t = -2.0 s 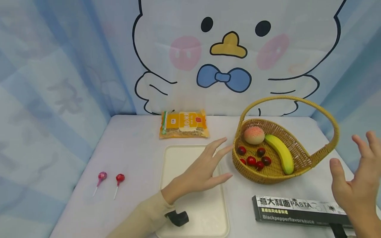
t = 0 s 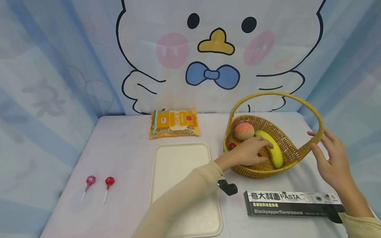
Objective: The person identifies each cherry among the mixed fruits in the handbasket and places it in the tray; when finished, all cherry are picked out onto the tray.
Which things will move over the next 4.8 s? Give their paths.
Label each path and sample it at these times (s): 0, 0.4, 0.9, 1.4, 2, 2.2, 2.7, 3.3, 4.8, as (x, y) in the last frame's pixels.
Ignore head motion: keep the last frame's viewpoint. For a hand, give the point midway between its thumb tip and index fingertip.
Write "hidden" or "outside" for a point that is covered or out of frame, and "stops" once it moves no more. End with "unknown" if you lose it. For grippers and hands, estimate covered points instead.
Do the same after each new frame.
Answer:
dark red cherry: hidden hidden hidden hidden (262, 152) (264, 150) (268, 145) (262, 143) (212, 143)
left hand: (270, 153) (270, 156) (268, 156) (264, 157) (267, 157) (269, 154) (271, 148) (266, 145) (217, 145)

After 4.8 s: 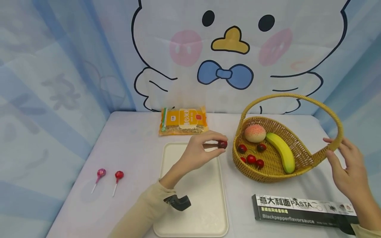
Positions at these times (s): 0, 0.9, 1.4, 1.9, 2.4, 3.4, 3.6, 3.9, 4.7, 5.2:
dark red cherry: (222, 144) (187, 150) (177, 154) (176, 155) (175, 157) (181, 158) stops
left hand: (227, 146) (192, 151) (182, 155) (181, 156) (181, 157) (184, 157) (184, 156) (187, 155) (200, 151) (215, 151)

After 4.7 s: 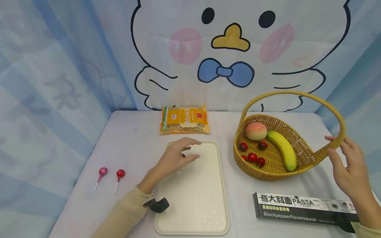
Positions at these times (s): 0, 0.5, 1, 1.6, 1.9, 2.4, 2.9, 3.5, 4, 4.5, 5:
left hand: (201, 150) (215, 150) (235, 150) (260, 155) (269, 153) (280, 153) (283, 158) (284, 164) (280, 160) (278, 166) (278, 165)

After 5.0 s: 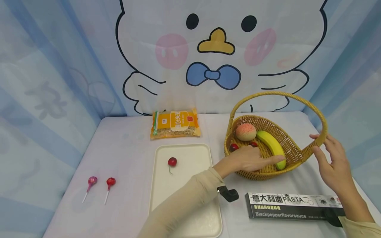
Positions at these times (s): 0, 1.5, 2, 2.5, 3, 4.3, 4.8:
red cherry: hidden (255, 155) (238, 153) (224, 153) (210, 153) (185, 155) (186, 156)
left hand: (268, 164) (260, 157) (244, 155) (231, 155) (216, 154) (191, 156) (193, 156)

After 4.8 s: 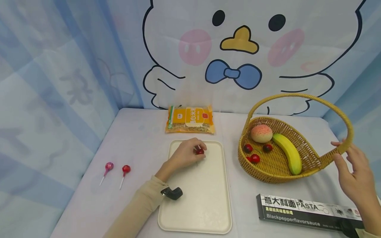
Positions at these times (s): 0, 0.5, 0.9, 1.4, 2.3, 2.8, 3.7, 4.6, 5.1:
left hand: (206, 153) (208, 152) (216, 149) (231, 146) (258, 149) (266, 152) (267, 160) (272, 162) (274, 168)

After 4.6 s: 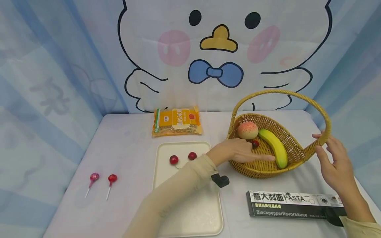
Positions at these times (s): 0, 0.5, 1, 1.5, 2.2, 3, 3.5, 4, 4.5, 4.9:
red cherry: hidden hidden (254, 156) (256, 156) (249, 157) (238, 158) (225, 159) (215, 159) (209, 160) (199, 161)
left hand: (259, 158) (261, 164) (260, 166) (263, 162) (256, 162) (245, 163) (232, 163) (223, 163) (215, 164) (206, 165)

